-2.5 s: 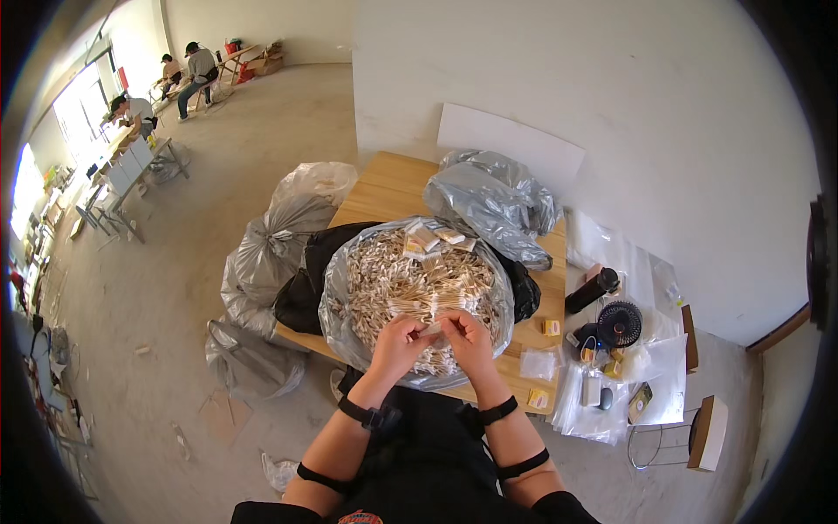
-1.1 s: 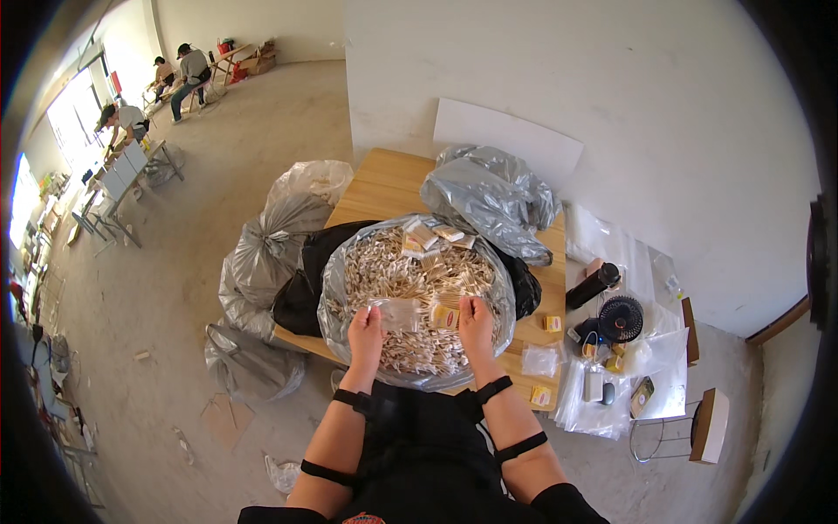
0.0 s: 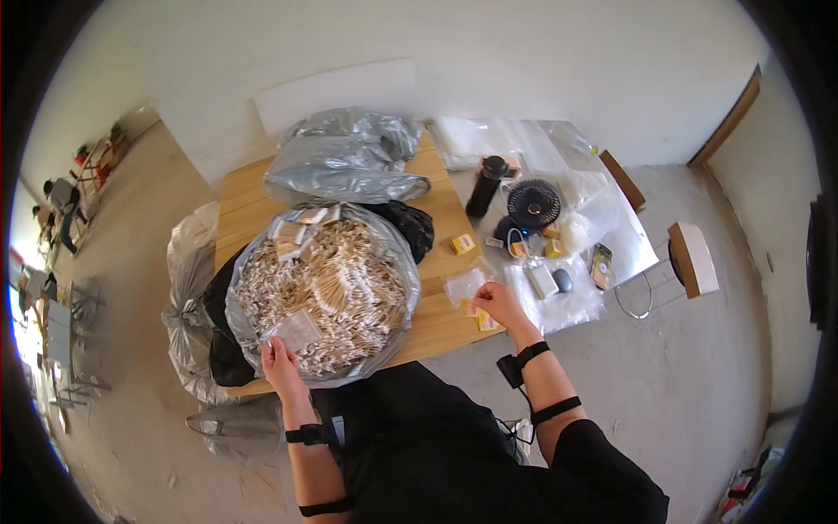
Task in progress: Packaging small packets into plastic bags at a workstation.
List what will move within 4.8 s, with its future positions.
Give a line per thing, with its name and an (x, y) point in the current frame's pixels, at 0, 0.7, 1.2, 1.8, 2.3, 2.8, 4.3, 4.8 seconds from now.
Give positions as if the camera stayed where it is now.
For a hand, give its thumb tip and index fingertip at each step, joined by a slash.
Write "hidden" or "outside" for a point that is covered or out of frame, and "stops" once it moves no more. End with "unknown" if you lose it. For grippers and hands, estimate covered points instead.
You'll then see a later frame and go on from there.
small clear swab packet bag: (296, 330) (441, 307) (468, 288) stops
yellow paper label: (469, 307) (479, 316) (486, 322) stops
small clear swab packet bag: (287, 246) (287, 246) (287, 246) (291, 249) (333, 297) (333, 322) (350, 319) (339, 331)
yellow paper label: hidden hidden hidden hidden (327, 306) hidden (342, 322) (338, 326)
left hand: (274, 337)/(283, 348) (410, 322)/(412, 330) (307, 303)/(308, 308) (291, 252)/(296, 260) (320, 316)/(316, 310) (329, 333)/(340, 338) (336, 330)/(328, 329) (343, 331)/(337, 334)
right hand: (477, 301)/(478, 301) (459, 316)/(463, 300) (484, 289)/(489, 270) (505, 318)/(506, 311) (369, 287)/(366, 284) (349, 343)/(337, 335) (374, 308)/(365, 302) (343, 317)/(343, 317)

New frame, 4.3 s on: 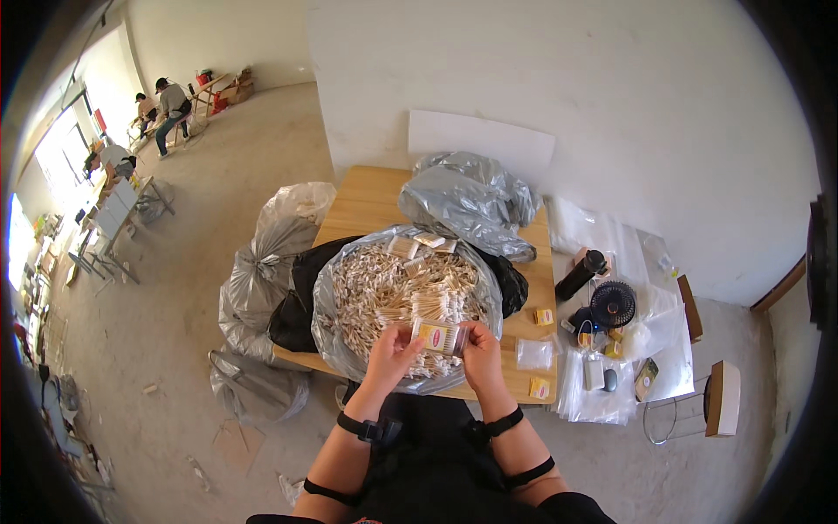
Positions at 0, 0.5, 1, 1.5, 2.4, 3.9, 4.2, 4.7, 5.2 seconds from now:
small clear swab packet bag: (439, 337) (428, 342) (420, 336) (423, 347) (377, 322) (441, 355) (474, 374) (528, 353) (534, 354)
yellow paper label: (433, 337) (429, 337) (424, 338) (425, 347) (382, 320) (533, 388) (540, 388) stops
left hand: (422, 341)/(413, 337) (427, 344)/(421, 345) (401, 329)/(397, 337) (404, 337)/(398, 344) (358, 320)/(355, 327) (430, 334)/(421, 340) (469, 354)/(461, 358) (422, 333)/(417, 331) (438, 316)/(434, 291)
right hand: (459, 337)/(455, 329) (435, 333)/(435, 333) (447, 330)/(441, 330) (443, 328)/(440, 333) (419, 287)/(429, 278) (541, 387)/(549, 379) (501, 380)/(509, 369) (546, 353)/(560, 337) (506, 352)/(521, 336)

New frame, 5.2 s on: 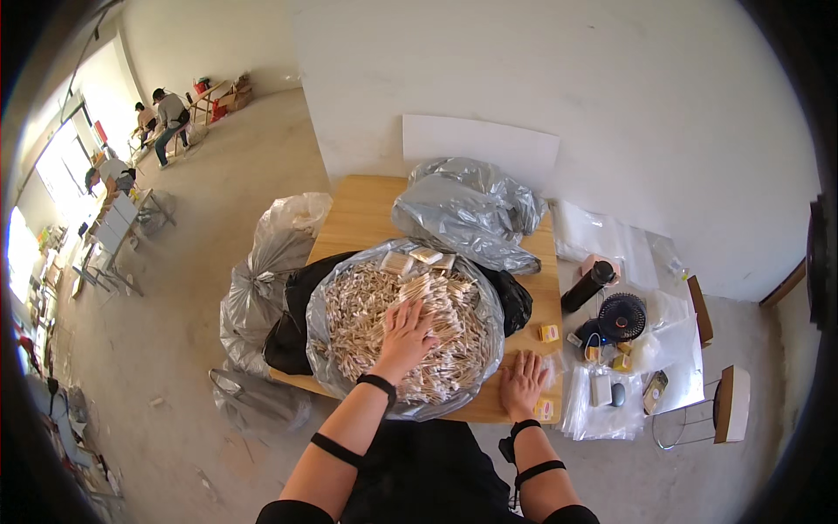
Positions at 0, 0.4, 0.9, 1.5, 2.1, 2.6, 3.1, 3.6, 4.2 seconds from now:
small clear swab packet bag: (397, 262) (397, 262) (389, 260) (402, 291) (434, 339) (418, 363) (423, 367) (429, 366) (424, 353)
left hand: (435, 337)/(431, 311) (384, 323)/(381, 301) (403, 278)/(394, 282) (402, 296)/(390, 289) (424, 344)/(416, 344) (418, 362)/(416, 369) (429, 364)/(422, 368) (423, 367)/(415, 370) (418, 362)/(409, 358)

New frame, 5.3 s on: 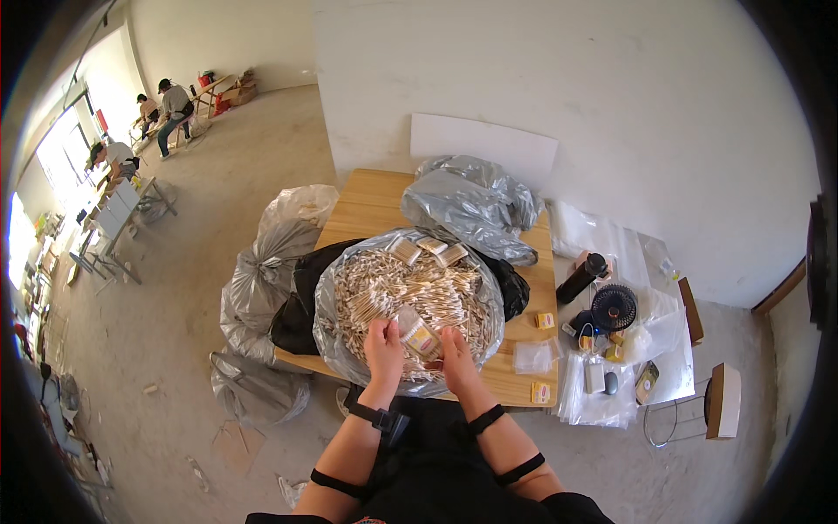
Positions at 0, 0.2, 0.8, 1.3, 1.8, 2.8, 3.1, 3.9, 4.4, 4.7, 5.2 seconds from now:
small clear swab packet bag: (418, 334) (429, 345) (406, 331) (418, 333) (397, 340) (528, 357) stops
yellow paper label: (422, 339) (433, 346) (412, 331) (437, 346) (533, 374) (542, 393) stops
small clear swab packet bag: (405, 250) (405, 250) (405, 250) (405, 250) (405, 250) (405, 250) (405, 250) (410, 250) (418, 261) (419, 292) (439, 327)
left hand: (398, 323)/(393, 327) (410, 327)/(410, 340) (383, 321)/(382, 330) (403, 317)/(399, 319) (387, 324)/(385, 330) (458, 341)/(462, 326) (453, 341)/(459, 316) (401, 260)/(395, 246) (410, 262)/(396, 260) (398, 282)/(397, 290) (411, 326)/(413, 330)
right hand: (448, 329)/(441, 335) (456, 330)/(450, 335) (455, 312)/(456, 323) (459, 325)/(438, 330) (527, 374)/(527, 369) (543, 363)/(554, 350) (514, 357)/(528, 339) (500, 356)/(518, 343) (498, 357)/(514, 344) (499, 355)/(518, 341) (454, 336)/(462, 321)

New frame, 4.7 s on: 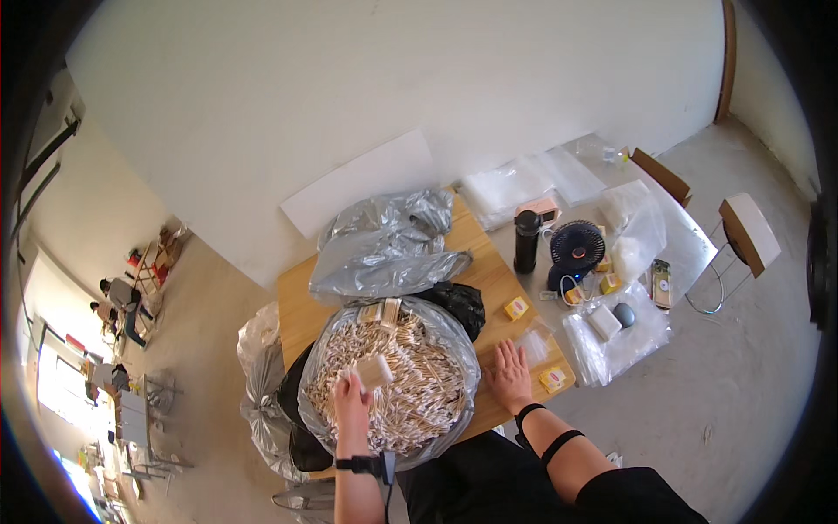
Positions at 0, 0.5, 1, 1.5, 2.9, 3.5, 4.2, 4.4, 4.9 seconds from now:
small clear swab packet bag: (373, 372) (404, 396) (406, 409) (409, 417) (400, 407) (411, 408) (414, 413) (400, 415) (381, 424)
yellow paper label: hidden hidden hidden hidden hidden (411, 409) (416, 414) (423, 401) (442, 392)
left hand: (350, 374)/(357, 380) (386, 404)/(391, 406) (398, 419)/(406, 422) (413, 413)/(414, 419) (400, 410)/(397, 413) (393, 412)/(392, 414) (396, 409)/(399, 417) (380, 412)/(382, 419) (361, 421)/(364, 430)
right hand: (490, 370)/(500, 346) (421, 397)/(419, 380) (424, 394)/(422, 386) (418, 419)/(406, 409) (401, 394)/(403, 394) (437, 379)/(434, 386) (430, 381)/(429, 392) (430, 375)/(436, 377) (436, 391)/(444, 380)

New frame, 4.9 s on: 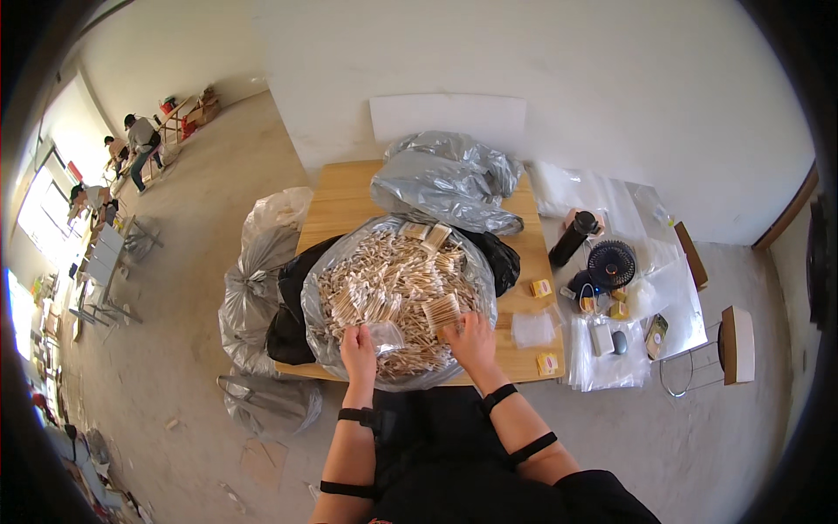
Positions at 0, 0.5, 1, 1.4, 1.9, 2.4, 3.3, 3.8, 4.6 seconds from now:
small clear swab packet bag: (385, 337) (382, 339) (455, 346) (531, 328) (538, 329) stops
yellow paper label: (456, 330) (479, 328) (541, 363) (549, 365) stops
pair of cotton swab packets: (427, 233) (427, 233) (427, 233) (427, 233) (427, 233) (427, 233) (424, 230) (395, 297) (404, 309)
left hand: (364, 327)/(362, 338) (361, 328)/(363, 339) (440, 327)/(438, 337) (463, 339)/(461, 342) (464, 327)/(466, 309) (408, 310)/(407, 293) (426, 245)/(416, 225) (402, 299)/(393, 296) (403, 318)/(412, 313)
right hand: (451, 326)/(464, 319) (485, 327)/(492, 326) (545, 354)/(556, 349) (519, 346)/(526, 335) (503, 329)/(509, 311) (495, 332)/(501, 315) (495, 332)/(498, 317) (498, 329)/(503, 314) (436, 320)/(438, 316)

